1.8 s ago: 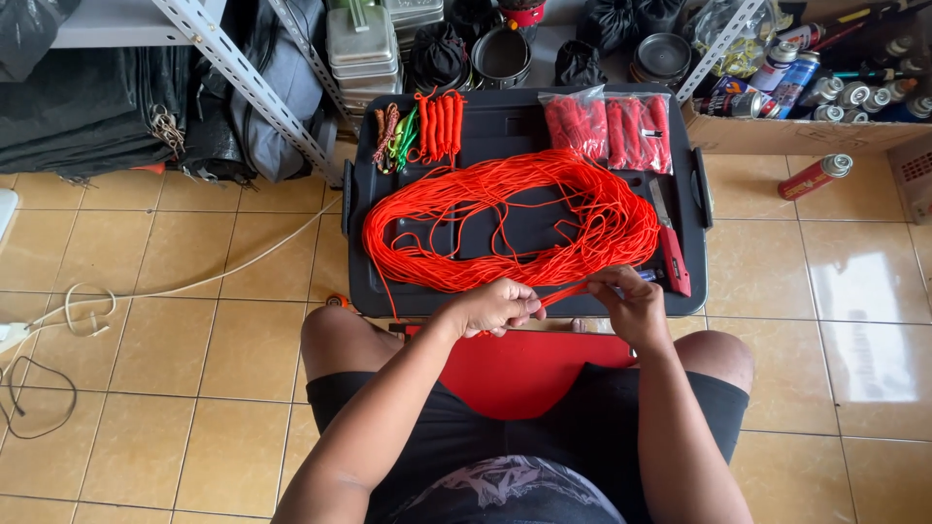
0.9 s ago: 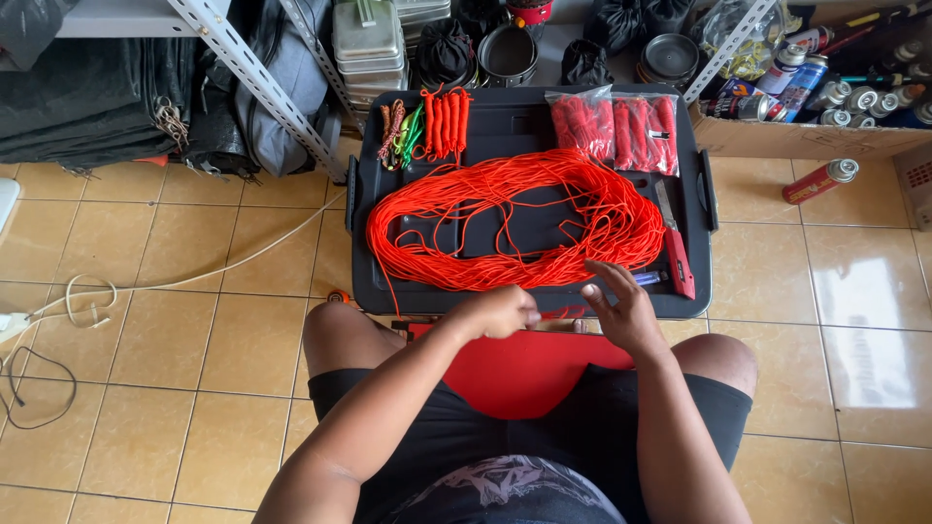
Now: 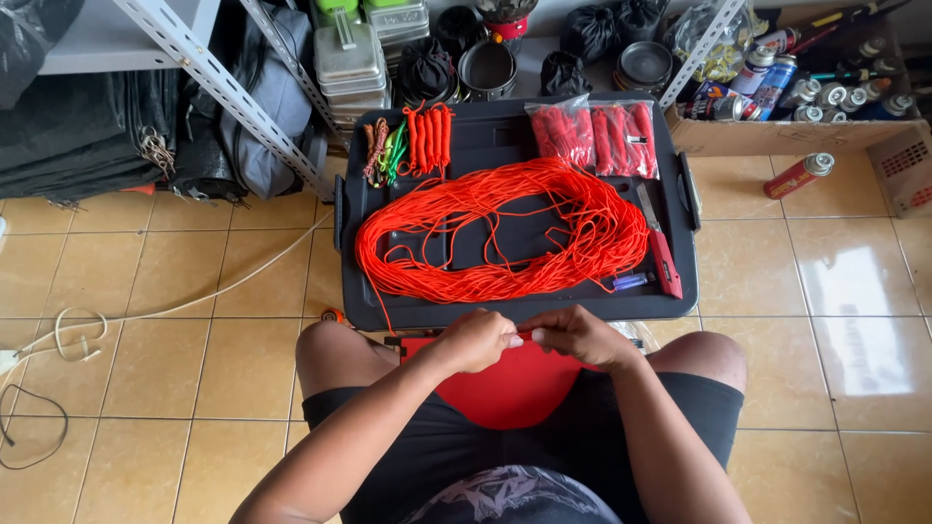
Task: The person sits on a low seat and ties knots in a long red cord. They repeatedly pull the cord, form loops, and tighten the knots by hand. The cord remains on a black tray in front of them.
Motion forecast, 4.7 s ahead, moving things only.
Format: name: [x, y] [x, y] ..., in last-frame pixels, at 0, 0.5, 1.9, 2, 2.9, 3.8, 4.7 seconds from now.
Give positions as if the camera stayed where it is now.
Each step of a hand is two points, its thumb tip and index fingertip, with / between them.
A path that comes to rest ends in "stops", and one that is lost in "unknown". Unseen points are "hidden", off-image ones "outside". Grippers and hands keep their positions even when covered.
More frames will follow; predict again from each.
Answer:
small folded bundle of red cord: [524, 336] [520, 331] [537, 318] [536, 318] [532, 303] [534, 298] [543, 308]
left hand: [516, 335]/[505, 353] [501, 337]/[499, 355] [552, 308]/[547, 334] [549, 307]/[550, 332] [532, 298]/[537, 317] [539, 300]/[539, 320] [533, 308]/[536, 328]
right hand: [531, 336]/[516, 331] [549, 328]/[544, 317] [559, 308]/[547, 303] [559, 309]/[548, 306] [540, 320]/[539, 315] [543, 300]/[544, 300] [566, 295]/[565, 296]

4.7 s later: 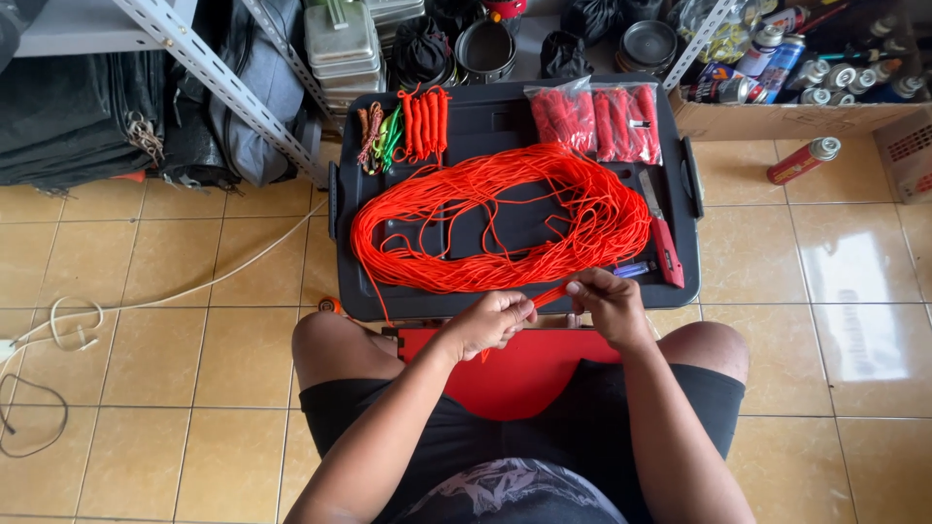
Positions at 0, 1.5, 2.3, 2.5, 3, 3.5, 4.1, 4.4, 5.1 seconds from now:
small folded bundle of red cord: [542, 300] [511, 318] [541, 301] [542, 301] [546, 299] [541, 318] [536, 301] [538, 301] [532, 327]
left hand: [532, 300]/[535, 321] [520, 288]/[520, 313] [530, 305]/[534, 321] [530, 308]/[536, 320] [536, 307]/[539, 325] [528, 316]/[533, 327] [519, 311]/[522, 328] [523, 311]/[526, 329] [516, 327]/[520, 340]
right hand: [565, 286]/[564, 288] [517, 321]/[512, 321] [569, 292]/[564, 279] [570, 293]/[567, 278] [568, 293]/[568, 275] [525, 350]/[524, 281] [555, 308]/[568, 280] [561, 304]/[567, 289] [529, 340]/[518, 322]

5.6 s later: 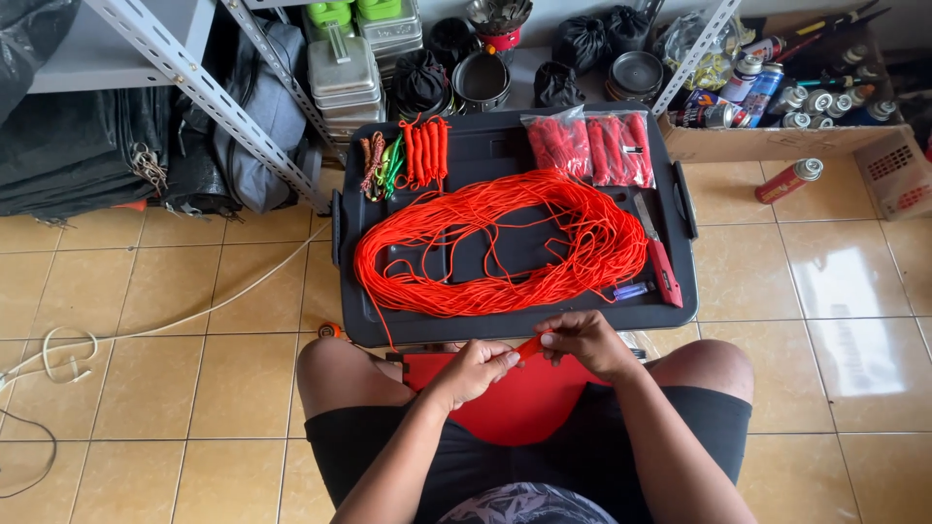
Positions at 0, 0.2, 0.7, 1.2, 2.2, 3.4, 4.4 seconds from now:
small folded bundle of red cord: [526, 349] [526, 345] [504, 349] [544, 325] [537, 315] [538, 312] [541, 326]
left hand: [519, 354]/[515, 375] [517, 349]/[516, 366] [500, 338]/[495, 315] [545, 321]/[541, 345] [527, 313]/[533, 331] [536, 316]/[545, 332] [530, 331]/[526, 353]
right hand: [543, 340]/[537, 329] [545, 334]/[538, 324] [537, 333]/[528, 332] [561, 315]/[556, 312] [565, 308]/[561, 301] [529, 335]/[525, 330] [566, 312]/[561, 303]

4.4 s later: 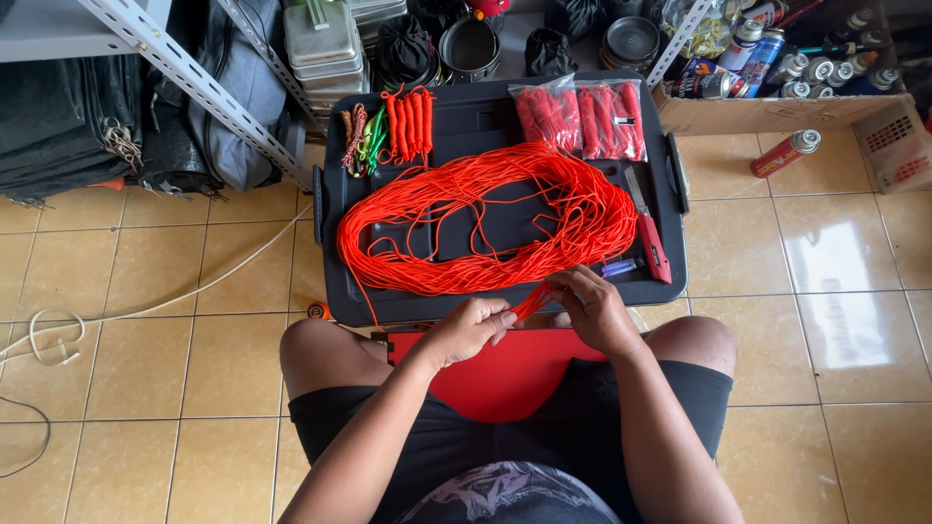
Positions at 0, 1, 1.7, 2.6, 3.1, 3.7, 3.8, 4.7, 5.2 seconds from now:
small folded bundle of red cord: [527, 306] [520, 319] [529, 311] [533, 301] [494, 306] [493, 277] [498, 282] [508, 325] [505, 330]
left hand: [516, 310]/[511, 333] [505, 321]/[509, 341] [555, 310]/[556, 303] [528, 299]/[532, 316] [506, 272]/[513, 291] [492, 274]/[497, 294] [496, 285]/[495, 306] [497, 327]/[490, 349] [488, 337]/[481, 355]
right hand: [553, 291]/[547, 282] [541, 313]/[534, 305] [551, 303]/[546, 301] [558, 290]/[554, 286] [530, 300]/[525, 287] [504, 335]/[502, 333] [515, 327]/[513, 320] [532, 322]/[533, 285] [524, 331]/[509, 327]

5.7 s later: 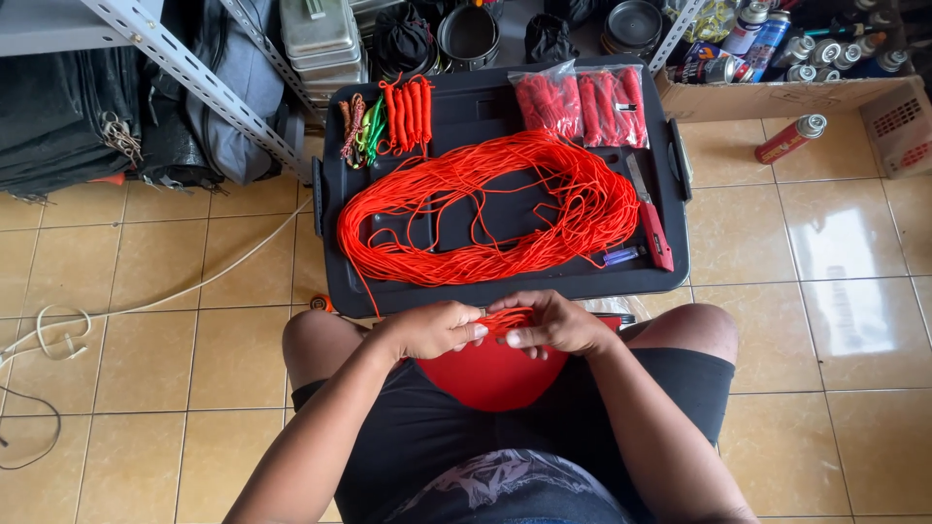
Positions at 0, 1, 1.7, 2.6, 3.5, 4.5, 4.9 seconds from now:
small folded bundle of red cord: [498, 320] [494, 321] [480, 332] [497, 331] [483, 315] [501, 337] [502, 328]
left hand: [483, 326]/[478, 347] [481, 324]/[477, 342] [461, 301]/[471, 294] [522, 312]/[517, 332] [499, 305]/[501, 312] [506, 346]/[506, 348] [503, 341]/[507, 342]
right hand: [509, 341]/[495, 312] [514, 314]/[509, 304] [520, 320]/[513, 316] [521, 324]/[515, 318] [537, 321]/[529, 298] [506, 326]/[504, 328] [514, 317]/[511, 320]

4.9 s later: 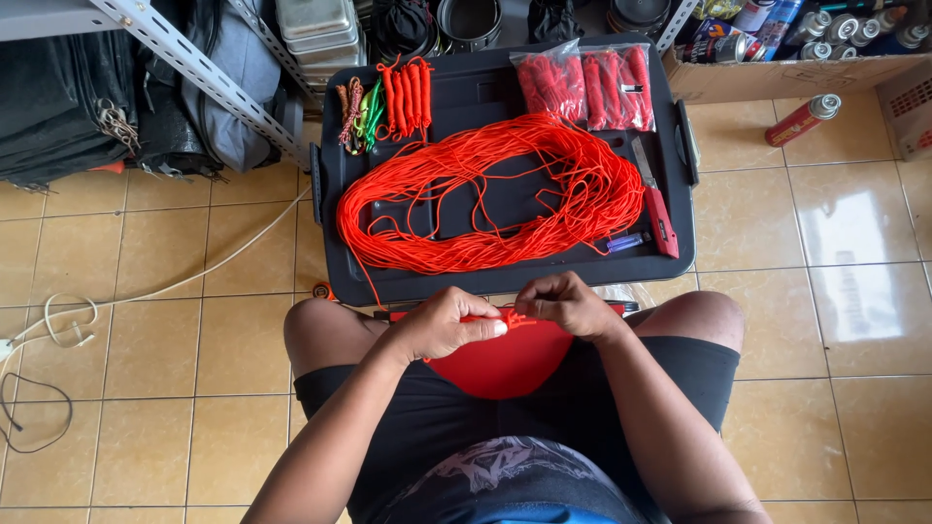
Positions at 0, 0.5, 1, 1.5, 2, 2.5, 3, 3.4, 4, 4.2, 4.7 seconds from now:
small folded bundle of red cord: [504, 319] [493, 302] [500, 331] [491, 301] [512, 324] [505, 300] [505, 315] [504, 318] [510, 312] stops
left hand: [506, 332]/[509, 332] [503, 307]/[508, 304] [499, 339]/[494, 344] [499, 308]/[504, 304] [508, 334]/[507, 334] [509, 305]/[512, 292] [513, 318]/[514, 313] [517, 318]/[520, 319] [515, 313]/[519, 328] [520, 311]/[529, 309] [510, 305]/[508, 327]
right hand: [517, 307]/[513, 310] [513, 334]/[511, 334] [513, 314]/[511, 318] [503, 320]/[511, 329] [516, 304]/[514, 311] [514, 319]/[518, 323] [519, 308]/[514, 296] [520, 314]/[514, 303] [519, 315]/[509, 305] [523, 317]/[507, 295] [523, 307]/[514, 298]

